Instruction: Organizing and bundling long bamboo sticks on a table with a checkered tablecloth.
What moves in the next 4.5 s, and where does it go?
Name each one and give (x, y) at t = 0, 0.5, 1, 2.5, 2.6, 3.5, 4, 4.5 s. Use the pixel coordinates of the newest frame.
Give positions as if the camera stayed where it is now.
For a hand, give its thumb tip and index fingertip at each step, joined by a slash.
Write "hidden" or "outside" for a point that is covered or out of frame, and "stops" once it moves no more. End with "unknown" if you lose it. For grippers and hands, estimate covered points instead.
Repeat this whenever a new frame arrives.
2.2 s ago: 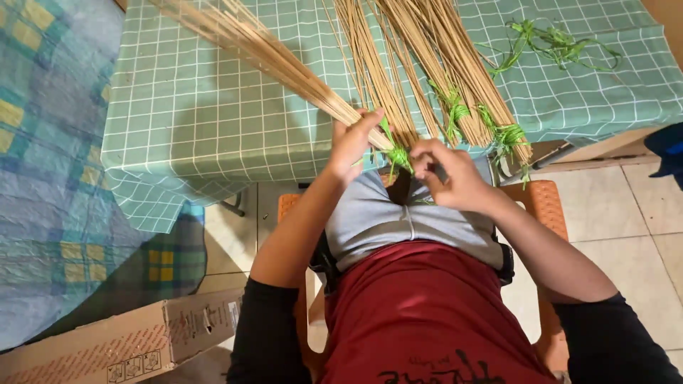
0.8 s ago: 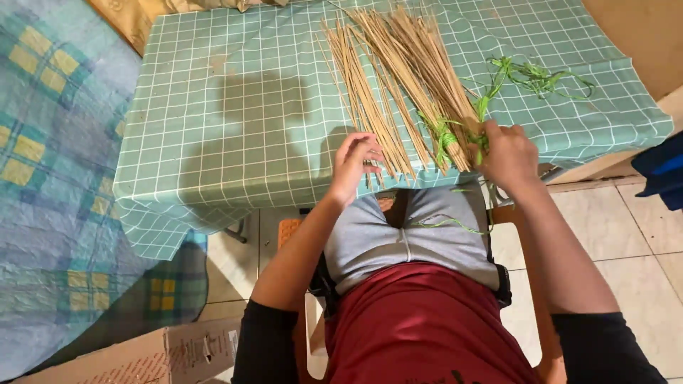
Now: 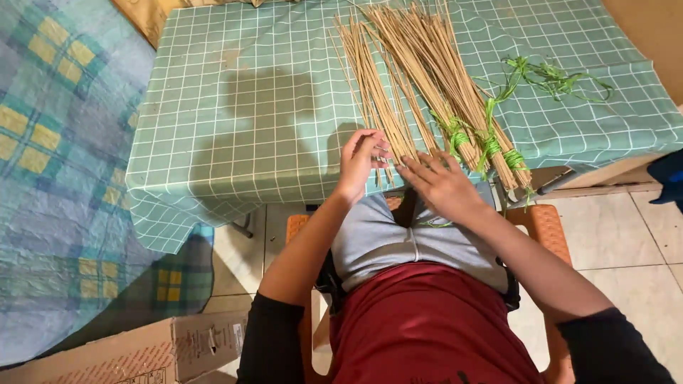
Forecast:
bunch of untied bamboo sticks: (377, 96) (377, 99) (372, 102) (362, 92) (363, 94) (374, 94) (360, 91) (359, 101)
left hand: (377, 134)/(383, 135) (378, 136)/(385, 137) (391, 140)/(402, 143) (376, 126)/(391, 134) (384, 129)/(392, 137) (373, 131)/(388, 152) (363, 129)/(380, 148) (374, 128)/(402, 141)
right hand: (418, 184)/(402, 169) (427, 177)/(421, 169) (405, 195)/(401, 192) (426, 180)/(417, 171) (414, 193)/(405, 186) (412, 185)/(416, 168) (441, 164)/(439, 160) (411, 200)/(406, 192)

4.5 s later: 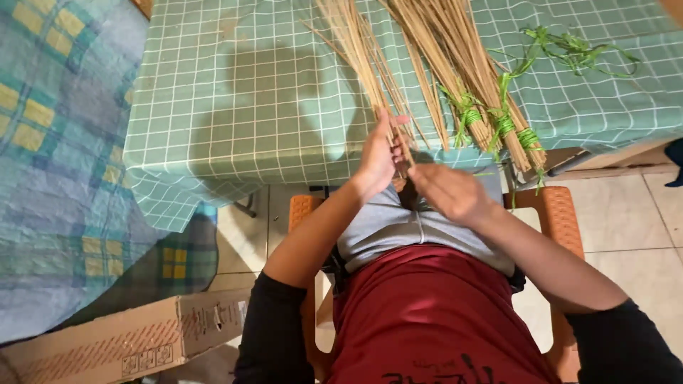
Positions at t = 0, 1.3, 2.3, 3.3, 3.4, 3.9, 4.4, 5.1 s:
bunch of untied bamboo sticks: (366, 77) (357, 78) (360, 76) (314, 72) (310, 73) (329, 74) (354, 75) (377, 83)
left hand: (382, 107)/(411, 121) (367, 104)/(392, 118) (365, 99)/(387, 117) (324, 93)/(348, 108) (320, 94)/(345, 109) (337, 97)/(361, 114) (354, 102)/(377, 119) (387, 108)/(395, 124)
right hand: (419, 185)/(414, 176) (430, 167)/(425, 159) (430, 174)/(422, 164) (410, 163)/(385, 152) (411, 172)/(375, 155) (411, 156)/(404, 149) (417, 157)/(415, 153) (395, 211)/(384, 204)

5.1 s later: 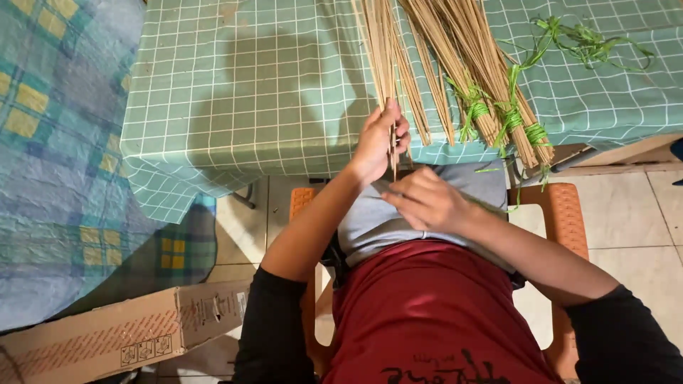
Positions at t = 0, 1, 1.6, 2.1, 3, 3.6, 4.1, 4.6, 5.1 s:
bunch of untied bamboo sticks: (383, 73) (367, 65) (363, 66) (386, 74) (390, 70) (387, 70) (380, 69) (379, 75) (374, 79)
left hand: (393, 99)/(401, 116) (361, 91)/(385, 119) (364, 93)/(397, 110) (398, 99)/(411, 119) (376, 95)/(397, 135) (376, 96)/(397, 130) (373, 93)/(395, 127) (394, 97)/(420, 115) (393, 101)/(404, 119)
right hand: (399, 206)/(388, 199) (408, 158)/(405, 153) (435, 162)/(428, 154) (411, 181)/(404, 174) (398, 183)/(411, 168) (419, 165)/(425, 142) (426, 148)/(422, 141) (421, 170)/(415, 162) (396, 190)/(394, 175)

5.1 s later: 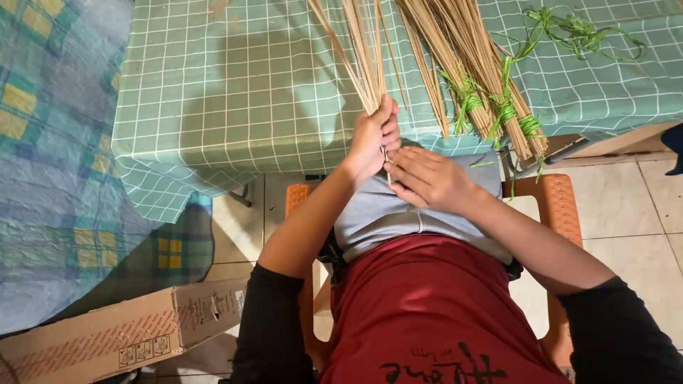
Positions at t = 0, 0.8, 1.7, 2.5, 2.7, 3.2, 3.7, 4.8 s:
bunch of untied bamboo sticks: (367, 73) (379, 63) (348, 47) (416, 58) (394, 50) (349, 41) (371, 51) (369, 56)
left hand: (387, 95)/(398, 112) (368, 86)/(387, 126) (354, 84)/(381, 117) (388, 103)/(419, 137) (379, 98)/(404, 129) (344, 83)/(373, 111) (394, 95)/(409, 118) (362, 91)/(388, 125)
right hand: (391, 184)/(389, 169) (418, 143)/(423, 142) (424, 115)/(423, 121) (406, 183)/(425, 173) (431, 155)/(436, 134) (443, 144)/(433, 136) (415, 187)/(407, 188) (433, 151)/(424, 110)

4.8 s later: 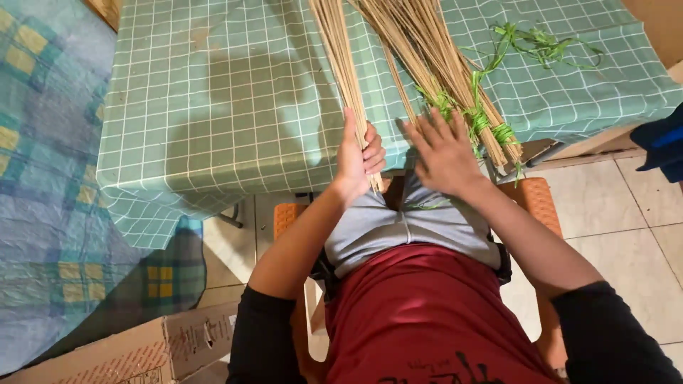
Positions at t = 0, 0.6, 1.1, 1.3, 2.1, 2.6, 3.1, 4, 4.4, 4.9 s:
bamboo stick bundle tied with green twine: (449, 70) (449, 70) (449, 70) (449, 70) (449, 70) (449, 70) (416, 69) (401, 78) stops
bamboo stick bundle tied with green twine: (416, 66) (416, 66) (416, 66) (416, 66) (416, 66) (416, 66) (396, 67) (378, 69) stops
bamboo stick bundle tied with green twine: (472, 83) (472, 83) (472, 83) (472, 83) (472, 83) (461, 74) (433, 77) (419, 87) stops
bunch of untied bamboo sticks: (346, 77) (345, 76) (337, 80) (342, 81) (351, 74) (341, 59) (345, 65) (341, 71) stops
left hand: (341, 110)/(369, 141) (345, 109)/(379, 132) (367, 115)/(378, 140) (362, 109)/(379, 131) (347, 107)/(372, 140) (344, 106)/(365, 139) stops
right hand: (415, 162)/(403, 124) (419, 176)/(407, 163) (393, 202)/(378, 191) (385, 204)/(378, 193) (426, 152)/(432, 149) (487, 127)/(499, 101) (438, 133)/(454, 94) (467, 129)/(471, 140) (444, 124)/(442, 122) (468, 120)/(472, 124)

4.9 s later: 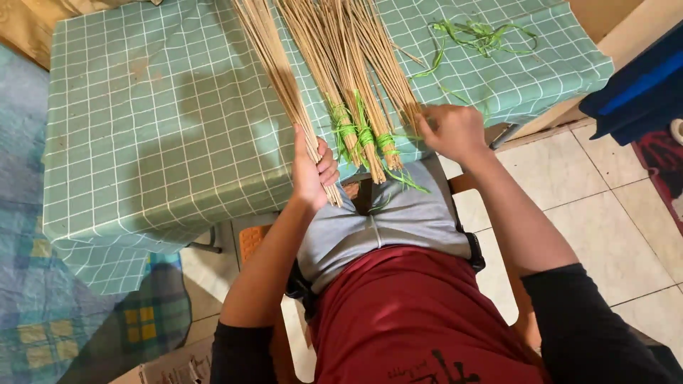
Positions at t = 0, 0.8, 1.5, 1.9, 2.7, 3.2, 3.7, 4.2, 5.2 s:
bunch of untied bamboo sticks: (287, 91) (288, 91) (293, 98) (276, 105) (279, 90) (279, 84) (279, 85) (280, 89) (284, 95)
small bunch of loose bamboo sticks: (388, 68) (388, 68) (388, 68) (388, 68) (388, 68) (388, 68) (402, 69) (396, 70) (372, 71)
left hand: (292, 127)/(321, 153) (292, 128)/(322, 154) (323, 129)/(333, 152) (317, 127)/(332, 155) (328, 125)/(324, 165) (329, 128)/(325, 162) stops
right hand: (420, 117)/(425, 121) (431, 103)/(429, 104) (364, 197)/(362, 195) (345, 211)/(349, 209) (449, 95)/(437, 115) (419, 117)/(429, 102) (432, 99)/(431, 101) (427, 103)/(428, 99) (403, 131)/(389, 102)

